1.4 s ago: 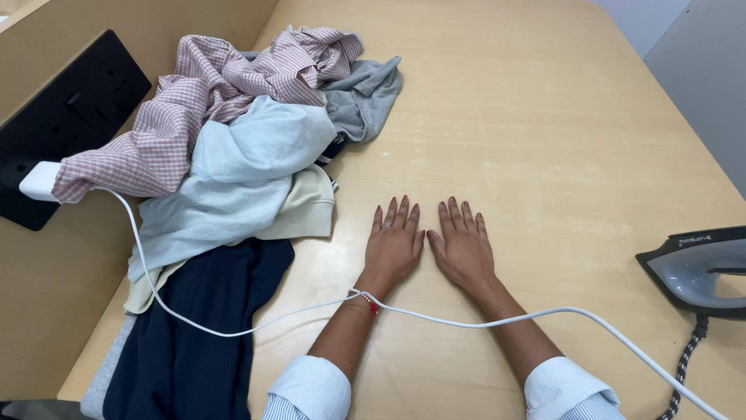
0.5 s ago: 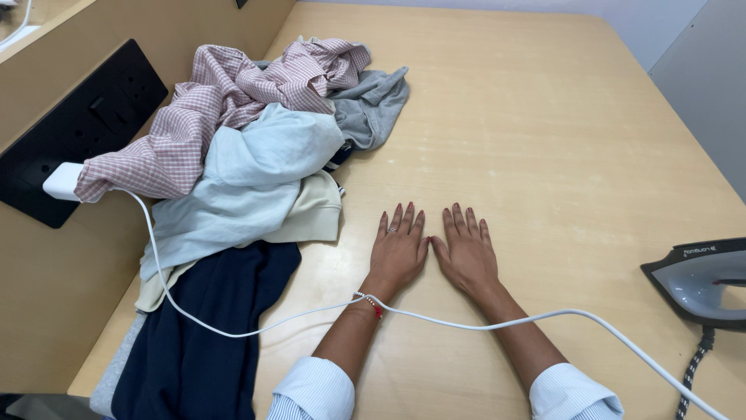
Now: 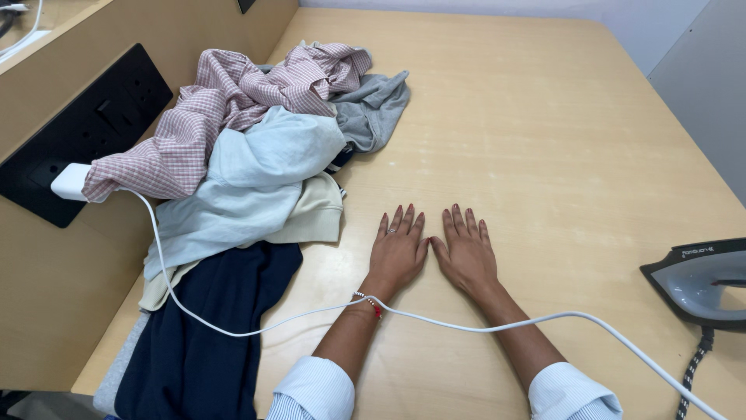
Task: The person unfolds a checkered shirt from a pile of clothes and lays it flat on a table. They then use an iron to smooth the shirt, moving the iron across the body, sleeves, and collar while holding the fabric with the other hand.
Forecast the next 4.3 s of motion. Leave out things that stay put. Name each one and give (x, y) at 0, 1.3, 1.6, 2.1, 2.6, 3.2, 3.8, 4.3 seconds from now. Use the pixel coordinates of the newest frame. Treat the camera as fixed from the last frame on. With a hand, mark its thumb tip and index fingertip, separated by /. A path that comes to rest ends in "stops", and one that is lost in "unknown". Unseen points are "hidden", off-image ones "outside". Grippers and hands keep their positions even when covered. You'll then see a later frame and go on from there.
pink checkered shirt: (224, 105) (228, 32) (496, 53) (486, 69) (464, 165) (348, 51) (449, 213) (444, 213)
left hand: (427, 240)/(420, 213) (160, 8)/outside (418, 114)/(445, 74) (219, 118)/(221, 100) (183, 128)/(177, 129) (125, 85)/(67, 54) (412, 235)/(409, 226) (385, 229)/(376, 187)
right hand: (433, 238)/(448, 210) (423, 212)/(439, 178) (412, 127)/(453, 86) (576, 72)/(613, 31) (636, 8)/outside (677, 32)/(695, 18) (517, 194)/(543, 177) (481, 329)/(443, 273)

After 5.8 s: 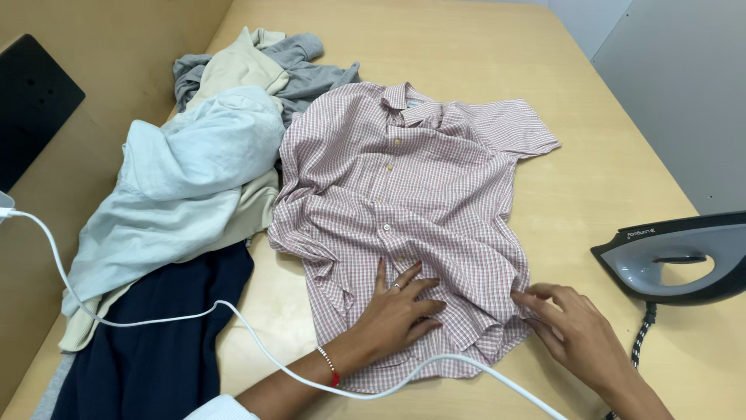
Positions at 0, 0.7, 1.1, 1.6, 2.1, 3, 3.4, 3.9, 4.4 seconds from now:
pink checkered shirt: (408, 222) (416, 239) (408, 236) (408, 228) (407, 228) (403, 229) (403, 229) (395, 231) (394, 234)
grey and black iron: (676, 259) (676, 259) (676, 259) (676, 259) (676, 259) (590, 259) (486, 275) (481, 264) (472, 267)
left hand: (440, 327)/(440, 309) (367, 323)/(374, 322) (399, 270)/(382, 221) (439, 295)/(425, 235) (441, 305)/(431, 237) (402, 366)/(422, 330) (405, 375)/(425, 335) (350, 335)/(331, 283) (412, 369)/(417, 314)
right hand: (532, 326)/(519, 300) (574, 350)/(570, 349) (450, 239)/(466, 201) (480, 281)/(490, 240) (509, 273)/(524, 230) (606, 259)/(624, 243) (470, 255)/(491, 248) (478, 249)/(481, 220) (475, 249)/(475, 224)

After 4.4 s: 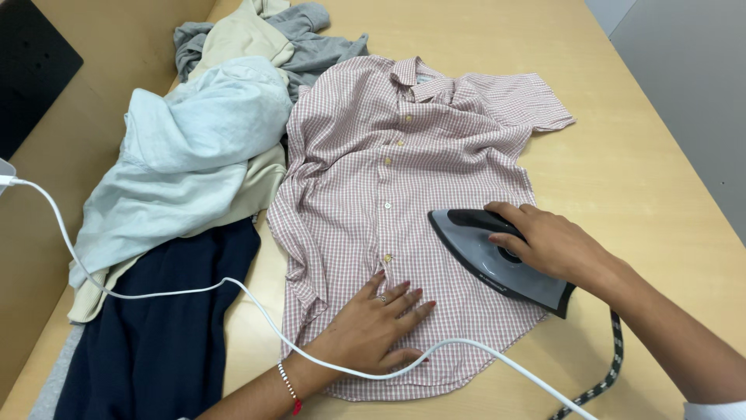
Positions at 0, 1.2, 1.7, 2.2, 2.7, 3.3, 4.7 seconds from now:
grey and black iron: (499, 257) (477, 263) (480, 224) (495, 283) (492, 221) (503, 255) (481, 230)
left hand: (423, 356)/(428, 301) (393, 251)/(389, 211) (390, 252)/(388, 211) (392, 253)/(388, 211) (391, 253)/(387, 211) (390, 251)/(387, 208) (476, 325)/(483, 287)
right hand: (491, 237)/(490, 211) (471, 256)/(454, 227) (468, 202)/(473, 176) (490, 287)/(473, 252) (484, 187)/(499, 173) (493, 242)/(490, 213) (473, 210)/(477, 185)

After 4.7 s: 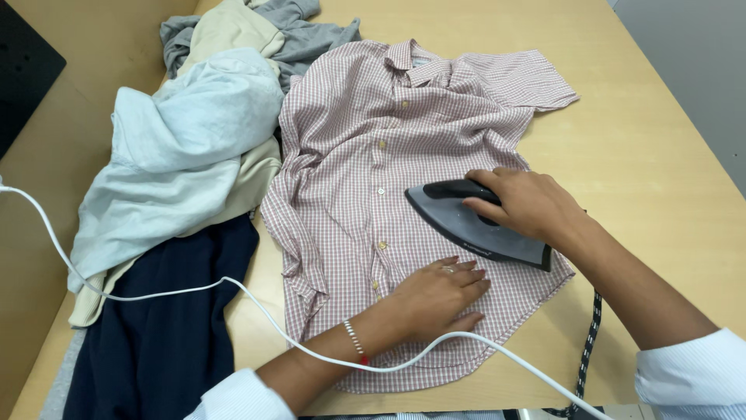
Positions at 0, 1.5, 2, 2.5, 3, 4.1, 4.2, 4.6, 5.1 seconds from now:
pink checkered shirt: (396, 216) (454, 187) (429, 194) (435, 197) stops
grey and black iron: (478, 224) (499, 240) (479, 249) (430, 256) (441, 242) (405, 224) (401, 235) (376, 221) (417, 242)
left hand: (475, 320)/(482, 281) (413, 291)/(410, 282) (299, 316)/(299, 314) (347, 233)/(348, 201) (353, 260)/(349, 218) (310, 336)/(297, 233) (307, 338)/(297, 234) (299, 330)/(284, 231) (354, 238)/(347, 206)
right hand: (469, 204)/(474, 177) (489, 221)/(495, 197) (464, 234)/(472, 206) (416, 233)/(435, 221) (425, 231)/(429, 205) (383, 210)/(396, 193) (389, 228)/(390, 207) (366, 208)/(374, 187) (402, 223)/(402, 189)

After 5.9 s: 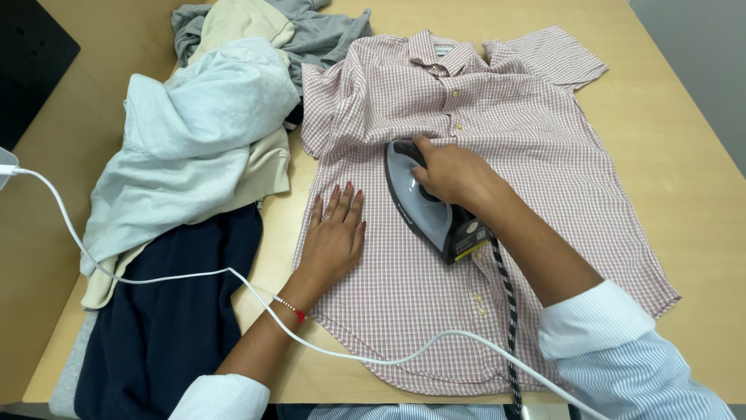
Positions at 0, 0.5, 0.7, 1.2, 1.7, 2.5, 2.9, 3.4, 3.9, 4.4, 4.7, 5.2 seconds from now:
pink checkered shirt: (513, 187) (513, 187) (513, 187) (513, 187) (441, 193) (452, 192) (453, 182) (447, 187) stops
grey and black iron: (429, 203) (444, 211) (475, 216) (521, 171) (549, 177) (556, 204) (566, 207) (547, 221) (537, 213) (540, 210) (517, 197) (508, 182)
left hand: (362, 224)/(358, 195) (357, 224)/(356, 193) (348, 229)/(350, 199) (341, 233)/(340, 200) (443, 320)/(463, 272) (496, 329)/(497, 321) (527, 366)/(531, 365) (468, 273)/(469, 227) (452, 177)/(446, 144) (416, 172)/(385, 134) (459, 205)/(440, 155) (451, 215)/(431, 168)
right hand: (414, 173)/(421, 141) (429, 186)/(444, 163) (462, 186)/(476, 174) (551, 138)/(538, 128) (575, 143)/(569, 134) (550, 181)/(562, 161) (557, 188)/(569, 167) (539, 198)/(551, 179) (528, 206)/(529, 174) (531, 197)/(533, 167) (504, 181)/(509, 155) (499, 158)/(518, 145)

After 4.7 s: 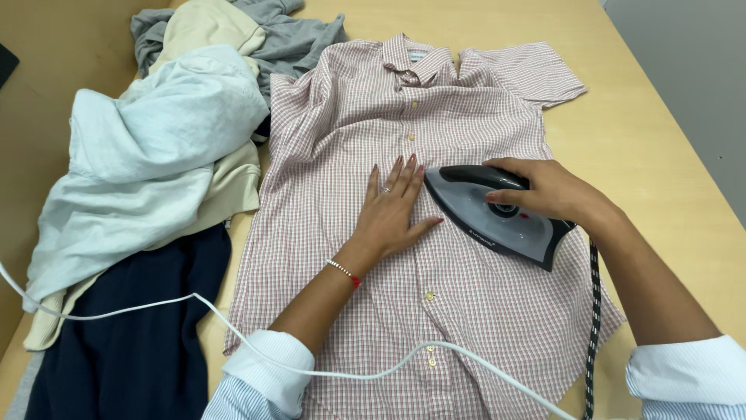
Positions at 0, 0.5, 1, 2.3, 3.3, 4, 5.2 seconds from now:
pink checkered shirt: (425, 239) (425, 239) (425, 239) (393, 213) (380, 237) stops
grey and black iron: (499, 212) (489, 195) (497, 192) (494, 212) (475, 230) (557, 222) (408, 281)
left hand: (440, 219)/(418, 167) (432, 230)/(410, 181) (431, 235)/(409, 185) (306, 226)/(279, 188) (366, 289)/(332, 217) (518, 350)/(507, 273) (289, 271)/(291, 234)
right hand: (485, 196)/(489, 168) (479, 171)/(497, 156) (486, 168)/(507, 151) (483, 205)/(478, 172) (464, 224)/(453, 185) (540, 201)/(550, 169) (403, 290)/(373, 246)

